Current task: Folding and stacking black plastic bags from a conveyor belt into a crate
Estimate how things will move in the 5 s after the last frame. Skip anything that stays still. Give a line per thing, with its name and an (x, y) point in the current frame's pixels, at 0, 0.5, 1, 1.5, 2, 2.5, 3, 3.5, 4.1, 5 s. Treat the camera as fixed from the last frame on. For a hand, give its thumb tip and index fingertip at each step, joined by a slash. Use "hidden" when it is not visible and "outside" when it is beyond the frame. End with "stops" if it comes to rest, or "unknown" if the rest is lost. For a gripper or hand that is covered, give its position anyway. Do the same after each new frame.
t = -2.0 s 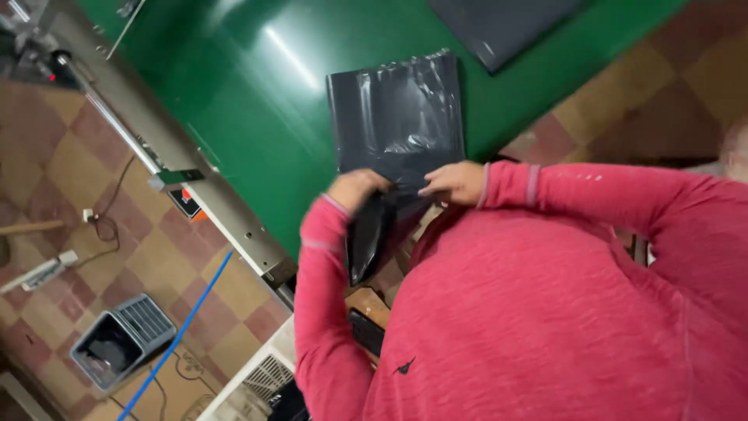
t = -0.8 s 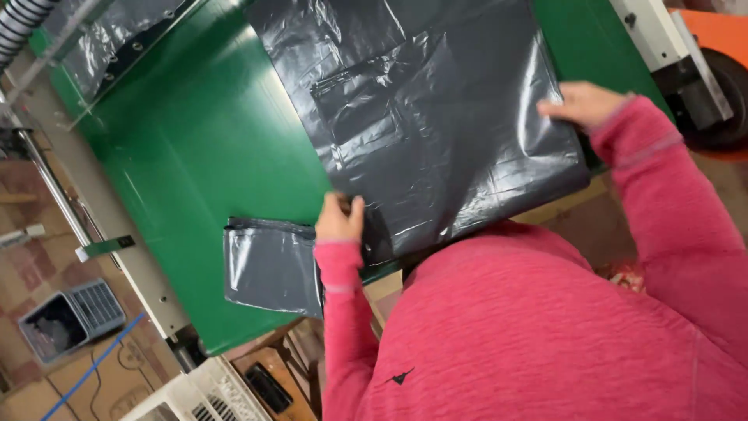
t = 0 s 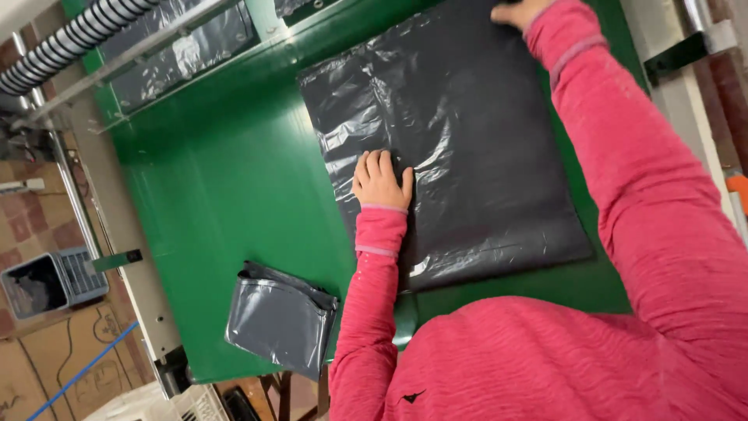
black plastic bag: (450, 146) (436, 169) (440, 242) (466, 265) (532, 241) (510, 285) (258, 358) outside outside outside
left hand: (410, 168)/(387, 153) (360, 150)/(391, 145) (349, 224)/(332, 205) (457, 313)/(455, 303) (476, 198)/(457, 191) (468, 276)/(462, 259) (255, 286)/(238, 282) (156, 418)/(150, 398) outside (230, 405)/(221, 402)

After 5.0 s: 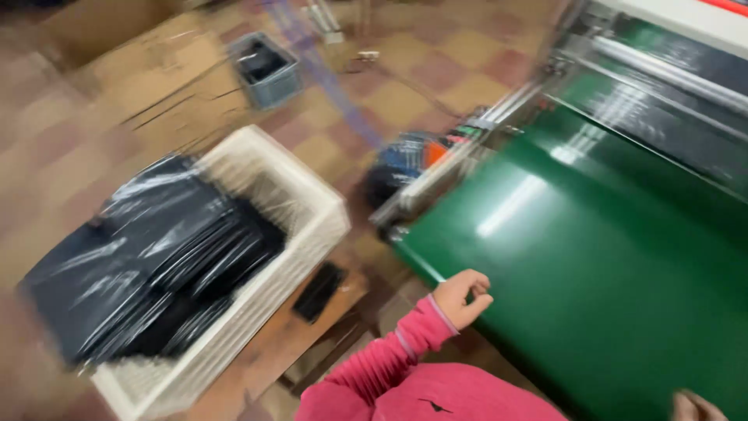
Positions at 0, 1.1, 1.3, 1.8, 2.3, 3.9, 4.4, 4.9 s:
black plastic bag: hidden outside outside outside (719, 314) (613, 201) (620, 188) (602, 227)
black plastic bag: hidden outside outside outside outside (728, 414) stops
left hand: (491, 298)/(488, 287) (508, 346)/(504, 343) (504, 345)/(500, 346) (498, 331)/(502, 344) (455, 329)/(449, 335) (572, 246)/(577, 220) (588, 254)/(592, 237) (494, 164)/(509, 192)
right hand: (677, 396)/(687, 388) outside outside outside outside (668, 242)/(690, 234) unknown

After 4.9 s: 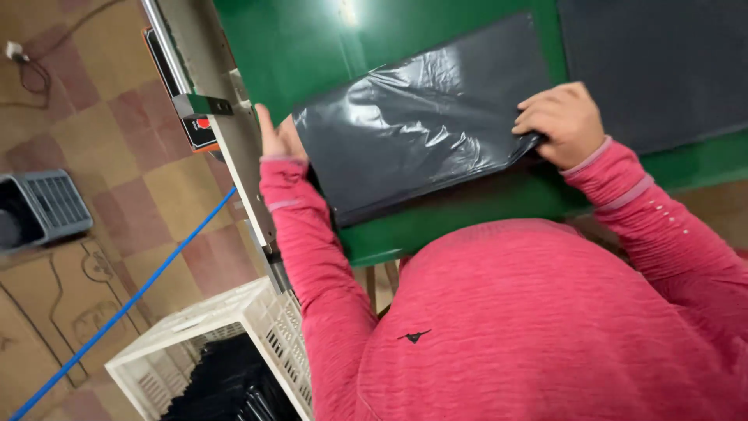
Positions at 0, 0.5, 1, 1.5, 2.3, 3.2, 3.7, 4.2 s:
black plastic bag: (421, 123) (452, 127) (456, 153) (484, 135) (452, 153) stops
black plastic bag: (660, 68) (660, 68) (660, 68) (660, 68) (680, 22) outside outside (730, 1)
left hand: (261, 109)/(310, 100) (423, 112)/(400, 81) (403, 219)/(392, 218) (405, 147)/(398, 151) (607, 154)/(573, 146) outside outside outside
right hand: (531, 126)/(514, 133) (413, 107)/(415, 64) (426, 229)/(411, 187) (516, 161)/(510, 157) outside outside unknown

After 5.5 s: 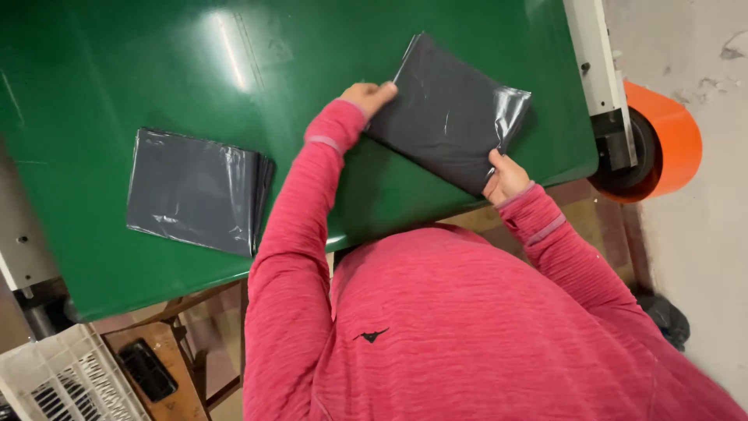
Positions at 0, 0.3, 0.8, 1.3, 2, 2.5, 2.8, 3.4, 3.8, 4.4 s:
black plastic bag: (450, 113) (469, 120) (206, 185) (232, 179) outside outside outside stops
left hand: (394, 80)/(379, 103) (419, 94)/(406, 84) (127, 176)/(102, 184) (176, 158)/(163, 148) outside outside outside (126, 406)/(110, 402) (257, 318)/(253, 312) (261, 294)/(260, 291)
right hand: (489, 149)/(475, 142) (498, 148)/(498, 144) (262, 178)/(261, 160) (246, 177)/(250, 134) (69, 354)/(50, 354) outside outside (278, 281)/(279, 275) (392, 255)/(397, 245) (401, 254)/(407, 242)

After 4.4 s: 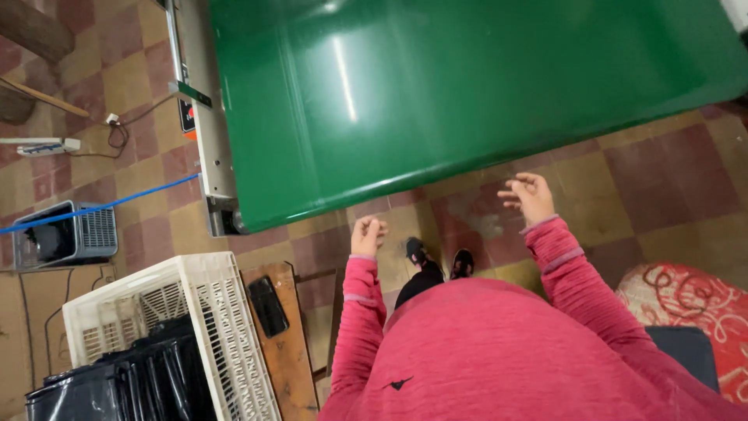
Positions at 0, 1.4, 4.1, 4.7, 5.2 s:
black plastic bag: hidden (324, 137) (327, 120) (325, 125) (370, 139)
black plastic bag: hidden (540, 114) (479, 97) stops
left hand: (377, 219)/(375, 219) (317, 241)/(321, 239) (266, 119)/(252, 117) (303, 201)/(288, 175) (303, 138)/(326, 147)
right hand: (512, 183)/(519, 175) (585, 166)/(582, 160) (376, 141)/(378, 122) (343, 130)/(352, 96) (393, 169)/(393, 174)

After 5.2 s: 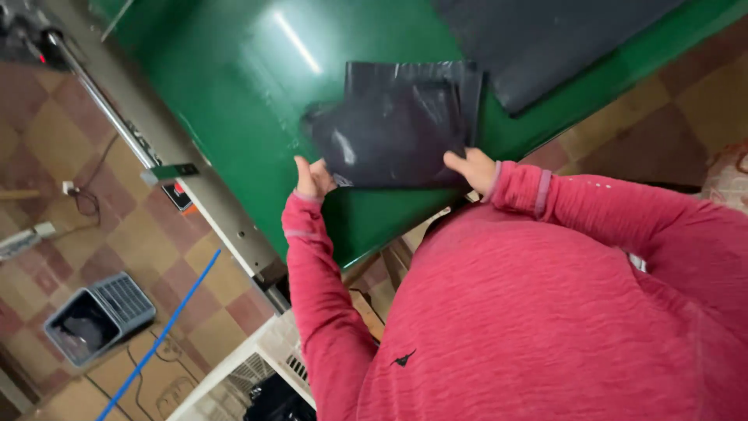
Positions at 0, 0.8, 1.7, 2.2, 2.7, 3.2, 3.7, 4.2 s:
black plastic bag: (397, 129) (366, 151) stops
black plastic bag: (549, 41) outside outside outside outside outside outside outside
left hand: (314, 157)/(342, 154) (520, 97)/(483, 86) outside outside outside (532, 70)/(512, 40) outside outside
right hand: (438, 155)/(436, 157) outside outside unknown

